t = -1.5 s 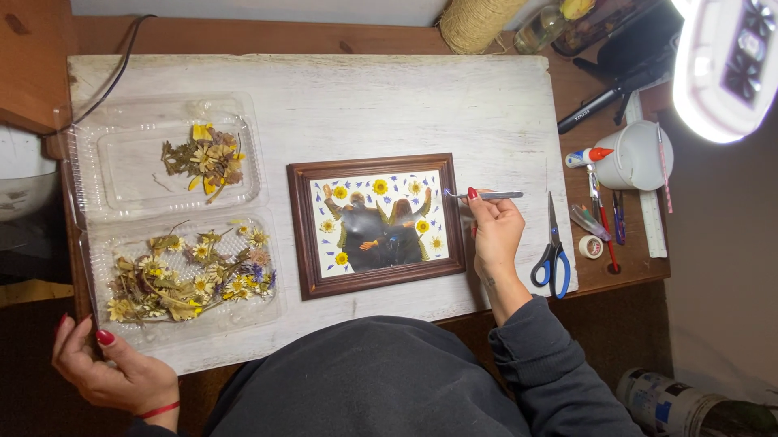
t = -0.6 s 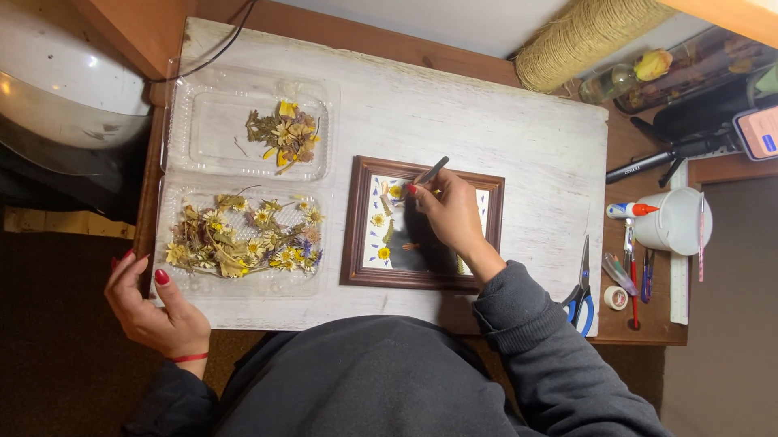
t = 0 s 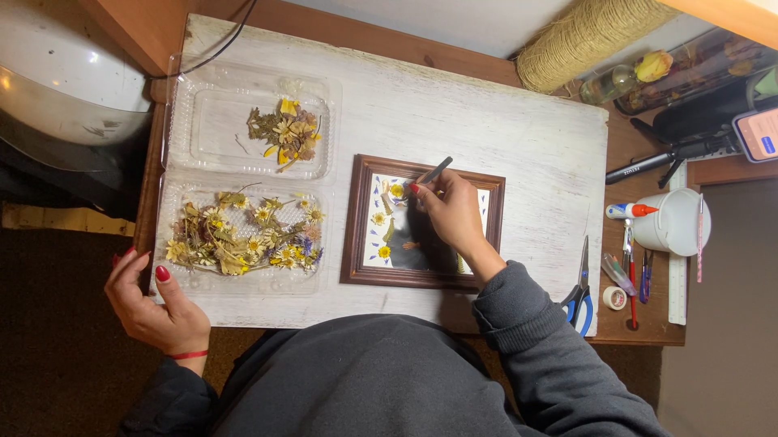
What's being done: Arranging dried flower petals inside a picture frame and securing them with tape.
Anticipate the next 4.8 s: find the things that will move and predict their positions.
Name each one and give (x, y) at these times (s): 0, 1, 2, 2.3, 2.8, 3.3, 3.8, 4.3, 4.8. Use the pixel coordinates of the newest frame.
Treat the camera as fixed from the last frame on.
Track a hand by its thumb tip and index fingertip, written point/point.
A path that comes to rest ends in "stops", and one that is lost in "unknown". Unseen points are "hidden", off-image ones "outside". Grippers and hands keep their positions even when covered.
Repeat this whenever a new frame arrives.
curved metal tweezers: (429, 177) (414, 196) (414, 196) (414, 196) (410, 199) (449, 200) (611, 275) (632, 300) (643, 321)
right hand: (417, 189)/(421, 189) (403, 213)/(408, 215) (405, 214)/(410, 216) (403, 213)/(409, 215) (402, 217)/(406, 212) (443, 214)/(443, 208) (593, 272)/(595, 269) (613, 294)/(616, 292) (626, 314)/(629, 311)

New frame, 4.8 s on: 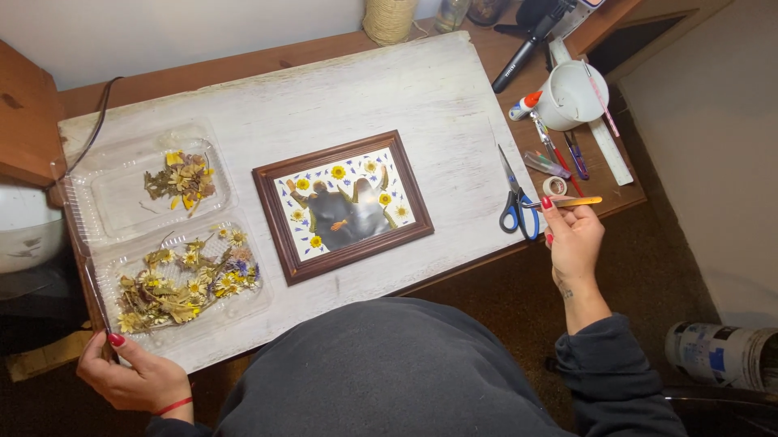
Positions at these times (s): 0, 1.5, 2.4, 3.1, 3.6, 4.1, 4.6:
curved metal tweezers: (564, 203) (237, 218) (258, 213) (271, 211) stops
left hand: (118, 342)/(113, 341) (122, 323)/(92, 339) (97, 301)/(109, 287) (92, 298)/(104, 288) (90, 328)/(92, 319) (92, 333)/(92, 323) (88, 342)/(87, 331)
right hand: (547, 203)/(550, 200) (232, 232)/(245, 229) (255, 231)/(262, 228) (270, 228)/(283, 226) (265, 231)/(274, 229) stops

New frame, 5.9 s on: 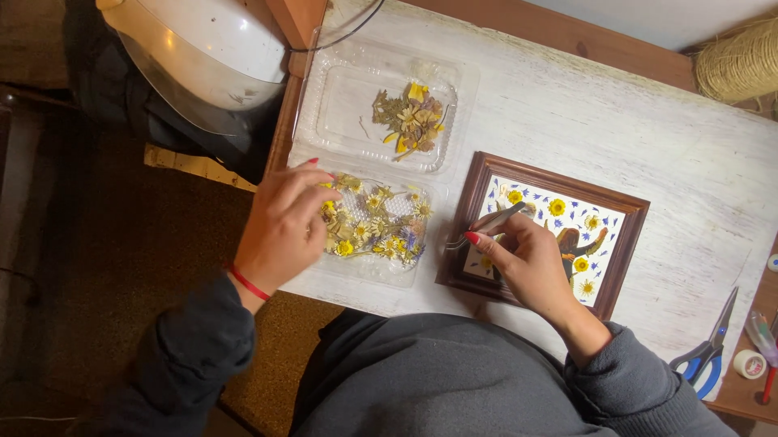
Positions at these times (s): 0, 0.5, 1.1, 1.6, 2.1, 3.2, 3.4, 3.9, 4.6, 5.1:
curved metal tweezers: (489, 222) (486, 222) (487, 222) (484, 221) (479, 220) (485, 219) (485, 219) (487, 221) (476, 214) (434, 188)
left hand: (322, 214)/(335, 200) (381, 249)/(368, 234) (374, 238)/(372, 234) (339, 224)/(340, 210) (315, 218)/(317, 208) (388, 246)/(378, 244) (365, 243)/(357, 240) (399, 236)/(386, 223) (374, 242)/(364, 242) (357, 236)/(352, 225)
right hand: (478, 240)/(483, 238) (475, 238)/(480, 236) (475, 238)/(481, 236) (475, 236)/(476, 233) (469, 237)/(472, 234) (475, 234)/(477, 231) (474, 234)/(476, 230) (476, 236)/(481, 235) (464, 230)/(467, 227) (427, 204)/(431, 194)

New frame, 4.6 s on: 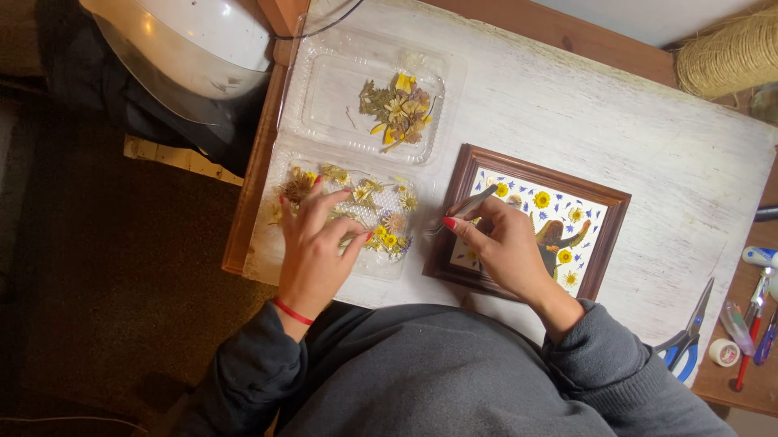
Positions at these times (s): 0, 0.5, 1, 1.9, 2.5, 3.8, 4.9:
curved metal tweezers: (467, 208) (424, 182) (384, 174) (514, 175) (639, 293) (626, 274) (629, 290)
left hand: (364, 236)/(354, 236) (346, 230)/(340, 218) (289, 242)/(279, 226) (240, 232)/(224, 222) (247, 219)/(250, 204) stops
right hand: (454, 224)/(457, 221) (417, 197)/(422, 187) (384, 190)/(392, 178) (499, 189)/(504, 185) (619, 291)/(624, 290) (605, 279)/(610, 278) (609, 283)/(623, 287)

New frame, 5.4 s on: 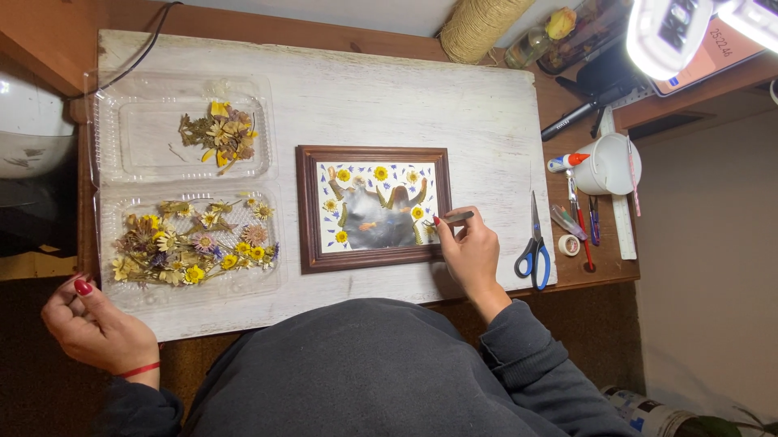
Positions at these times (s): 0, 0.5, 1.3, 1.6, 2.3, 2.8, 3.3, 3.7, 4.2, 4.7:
curved metal tweezers: (451, 218) (443, 214) (471, 196) (499, 220) (486, 221) (477, 221) stops
left hand: (89, 292)/(83, 287) (88, 292)/(87, 289) (85, 292)/(84, 289) (82, 290)/(80, 288) (182, 264)/(137, 254) (261, 73)/(254, 67) (268, 108)/(267, 113) (602, 394)/(580, 375) (427, 355)/(432, 347) (338, 282)/(338, 248)
right hand: (441, 222)/(450, 219) (433, 220)/(443, 217) (460, 208)/(466, 203) (489, 227)/(493, 228) (469, 238)/(481, 233) outside outside (364, 158)/(358, 158) (575, 201)/(577, 197) (571, 244)/(577, 240)

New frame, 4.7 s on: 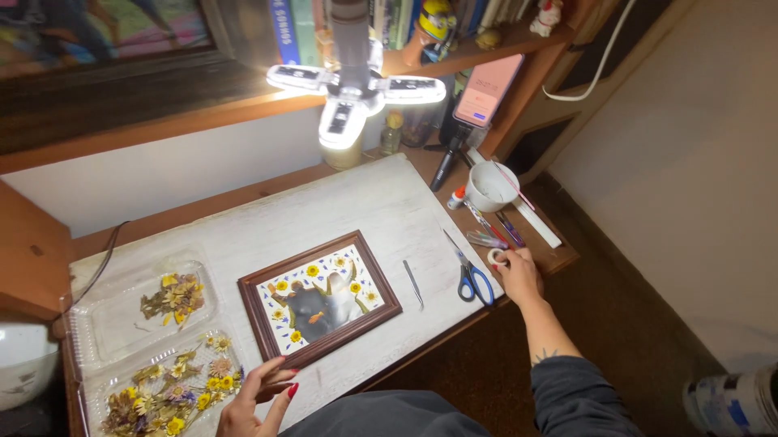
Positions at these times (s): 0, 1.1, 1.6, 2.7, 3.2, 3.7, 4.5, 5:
small roll of tape: (497, 257) (303, 357) (279, 395) (268, 394) (264, 393) (269, 396) (281, 391) (283, 391)
left hand: (287, 391)/(280, 360) (305, 377)/(294, 355) (286, 403)/(278, 365) (275, 403)/(264, 351) (275, 402)/(262, 354) (281, 403)/(273, 360) (291, 400)/(284, 366) (289, 401)/(287, 370)
right hand: (496, 267)/(500, 261) (305, 363)/(294, 351) (297, 394)/(294, 369) (293, 382)/(290, 374) (292, 382)/(288, 373) (294, 384)/(291, 377) (298, 383)/(294, 374) (300, 383)/(298, 373)

